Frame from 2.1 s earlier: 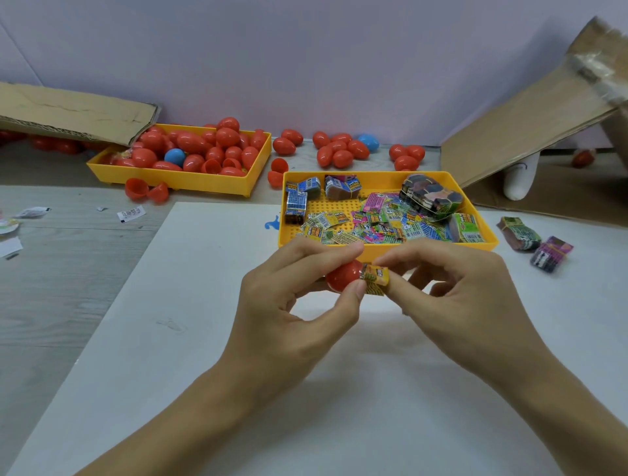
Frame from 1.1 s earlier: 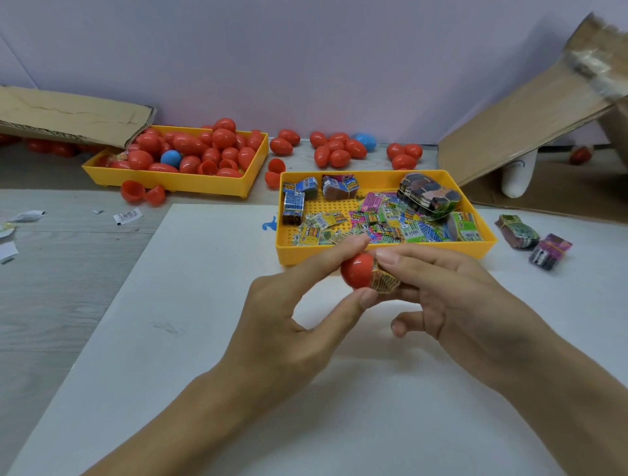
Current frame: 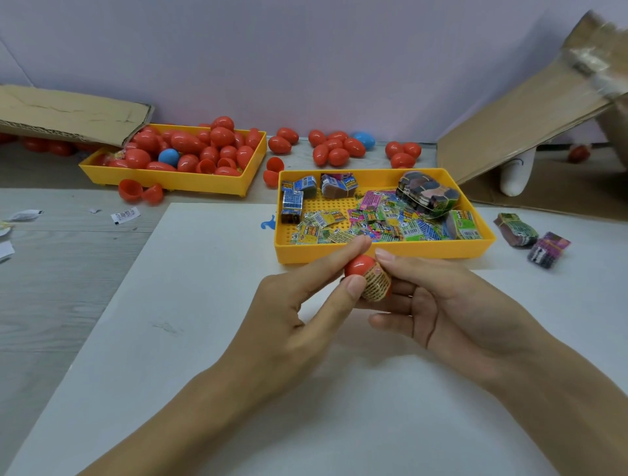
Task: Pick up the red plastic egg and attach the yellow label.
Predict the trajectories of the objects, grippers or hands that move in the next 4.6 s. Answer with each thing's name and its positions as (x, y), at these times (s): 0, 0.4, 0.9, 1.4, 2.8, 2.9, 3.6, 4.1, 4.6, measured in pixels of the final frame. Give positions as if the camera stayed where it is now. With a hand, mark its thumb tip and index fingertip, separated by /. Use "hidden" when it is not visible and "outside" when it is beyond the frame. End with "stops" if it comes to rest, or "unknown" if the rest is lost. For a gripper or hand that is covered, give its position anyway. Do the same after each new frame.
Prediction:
red plastic egg: (365, 273) (365, 282) (365, 288) (368, 273) outside outside hidden hidden hidden
yellow sleeve label: (376, 283) (373, 288) (373, 295) (375, 271) outside outside hidden hidden hidden
red plastic egg: (186, 142) (186, 142) (186, 142) (186, 142) (186, 142) (186, 142) (186, 142) (249, 193) (334, 262)
left hand: (359, 281)/(364, 234) (365, 291)/(367, 240) (358, 287)/(371, 248) (337, 253)/(367, 259) (367, 306)/(358, 228) (368, 310)/(359, 233) (237, 195)/(246, 191) (195, 144)/(194, 127) (370, 282)/(367, 236)
right hand: (378, 256)/(349, 263) (379, 265)/(354, 271) (374, 270)/(356, 279) (344, 291)/(364, 243) outside outside (339, 260)/(322, 277) (337, 252)/(328, 273) (368, 227)/(349, 275)

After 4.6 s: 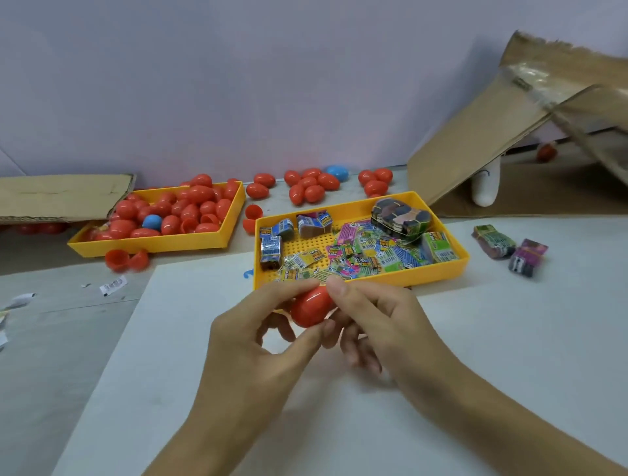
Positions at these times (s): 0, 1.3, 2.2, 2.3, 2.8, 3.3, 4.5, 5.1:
red plastic egg: (313, 306) (328, 291) (328, 306) (331, 299) (328, 298) (333, 302) (289, 293) (293, 302)
left hand: (340, 330)/(331, 284) (316, 316)/(308, 282) (320, 319)/(310, 301) (326, 324)/(311, 295) (299, 296)/(313, 302) (328, 330)/(316, 299) (288, 303)/(275, 279) (294, 312)/(290, 289)
right hand: (328, 277)/(320, 325) (338, 288)/(333, 313) (351, 299)/(328, 296) (344, 285)/(329, 294) (329, 320)/(320, 284) (336, 286)/(334, 310) (310, 324)/(314, 270) (352, 277)/(352, 250)

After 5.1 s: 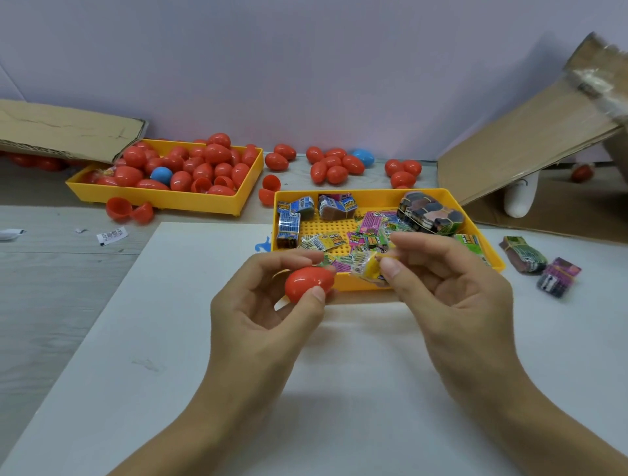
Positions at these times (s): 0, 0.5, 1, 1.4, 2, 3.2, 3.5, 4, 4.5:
red plastic egg: (309, 283) (315, 309) (291, 308) (309, 314) (317, 323) (314, 309) (323, 294) (331, 299) (333, 293)
yellow sleeve label: (372, 265) (357, 303) (338, 288) (351, 297) (366, 311) (359, 316) (366, 295) stops
left hand: (321, 294)/(317, 268) (368, 317)/(368, 287) (337, 293)/(344, 292) (358, 316)/(352, 285) (371, 329)/(355, 315) (325, 326)/(345, 292) (353, 294)/(336, 274) (348, 311)/(350, 280) (351, 309)/(348, 269)
right hand: (388, 266)/(393, 236) (375, 293)/(366, 271) (345, 315)/(349, 282) (359, 299)/(353, 298) (368, 316)/(382, 313) (357, 322)/(377, 305) (368, 302)/(381, 288) (363, 311)/(376, 277) (354, 314)/(378, 265)

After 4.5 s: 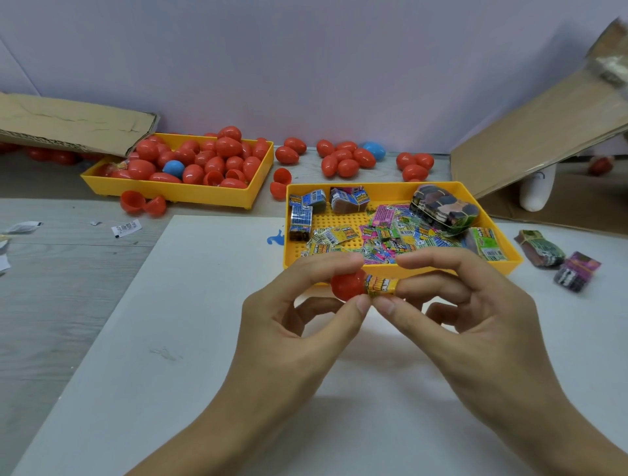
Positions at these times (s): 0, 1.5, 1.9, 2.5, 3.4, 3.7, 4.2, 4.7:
red plastic egg: (349, 285) (341, 288) (338, 289) (346, 278) (360, 293) (361, 299) (361, 287) (363, 301)
yellow sleeve label: (381, 286) (371, 293) (373, 293) (375, 288) (392, 298) (391, 299) (389, 298) (395, 316)
left hand: (368, 300)/(365, 260) (355, 298)/(362, 258) (353, 297)/(356, 263) (347, 283)/(352, 248) (368, 306)/(372, 275) (381, 317)/(375, 272) (373, 301)/(374, 258) (372, 310)/(380, 271)
right hand: (372, 305)/(396, 257) (387, 298)/(383, 278) (392, 300)/(381, 302) (387, 312)/(368, 298) (385, 288)/(380, 266) (395, 290)/(377, 277) (396, 295)/(379, 271) (401, 303)/(384, 283)

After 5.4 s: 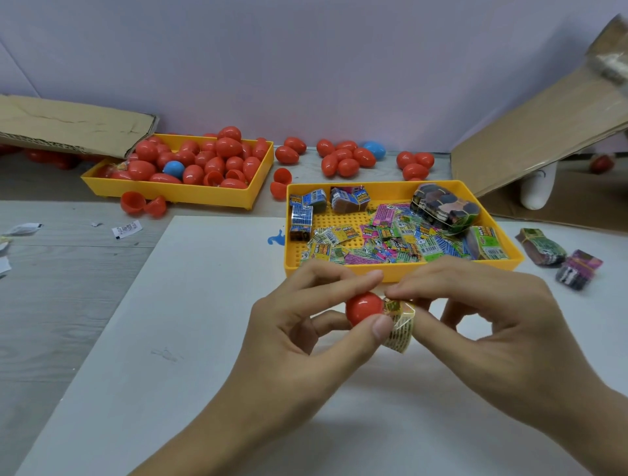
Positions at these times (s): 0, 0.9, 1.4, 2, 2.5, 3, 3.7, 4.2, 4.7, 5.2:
red plastic egg: (365, 309) (358, 287) (364, 305) (364, 308) (357, 302) (357, 293) (348, 281) (359, 295) (358, 295) (363, 298)
yellow sleeve label: (397, 324) (390, 299) (401, 313) (399, 311) (390, 308) (391, 306) (372, 299) (392, 300) (392, 294) (393, 295)
left hand: (382, 322)/(386, 267) (372, 308)/(362, 267) (368, 313)/(370, 289) (373, 314)/(375, 291) (378, 320)/(366, 293) (365, 310)/(365, 273) (352, 292)/(353, 257) (374, 311)/(368, 281) (371, 314)/(364, 286) (381, 317)/(373, 282)
right hand: (401, 308)/(385, 295) (408, 296)/(388, 280) (400, 301)/(403, 294) (401, 299)/(393, 290) (395, 304)/(382, 296) (404, 302)/(372, 275) (385, 308)/(364, 311) (393, 293)/(391, 277) (416, 299)/(403, 311) (393, 307)/(399, 331)

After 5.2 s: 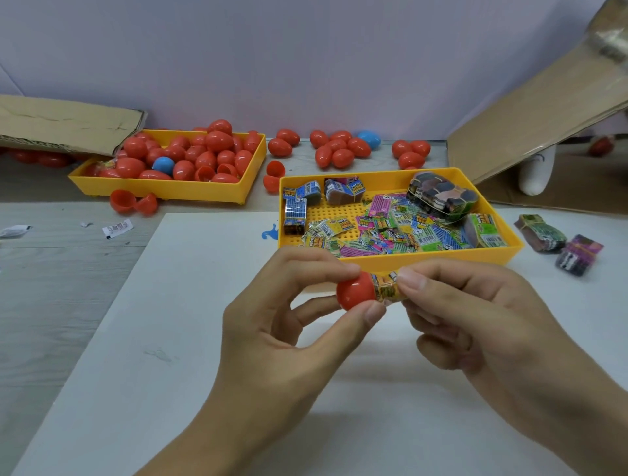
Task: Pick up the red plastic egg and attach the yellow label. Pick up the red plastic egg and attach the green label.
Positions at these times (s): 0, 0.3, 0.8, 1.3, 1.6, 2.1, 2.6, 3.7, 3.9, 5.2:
red plastic egg: (357, 292) (356, 293) (360, 293) (377, 298) (383, 299) (387, 302) (385, 303) outside outside hidden
yellow sleeve label: (388, 287) (385, 287) (391, 299) (404, 311) (409, 307) (409, 310) (402, 312) outside outside hidden
left hand: (377, 310)/(366, 274) (375, 313)/(364, 274) (374, 312)/(362, 253) (384, 316)/(365, 262) (392, 317)/(367, 249) (385, 322)/(378, 261) (384, 324)/(378, 260) (383, 303)/(378, 278) (378, 331)/(384, 305) (227, 143)/(217, 138)
right hand: (388, 300)/(395, 323) (375, 306)/(389, 308) (406, 267)/(368, 288) (398, 287)/(363, 307) (398, 282)/(360, 288) (390, 293)/(362, 292) (390, 290)/(370, 286) (590, 106)/outside outside (368, 285)/(368, 272)

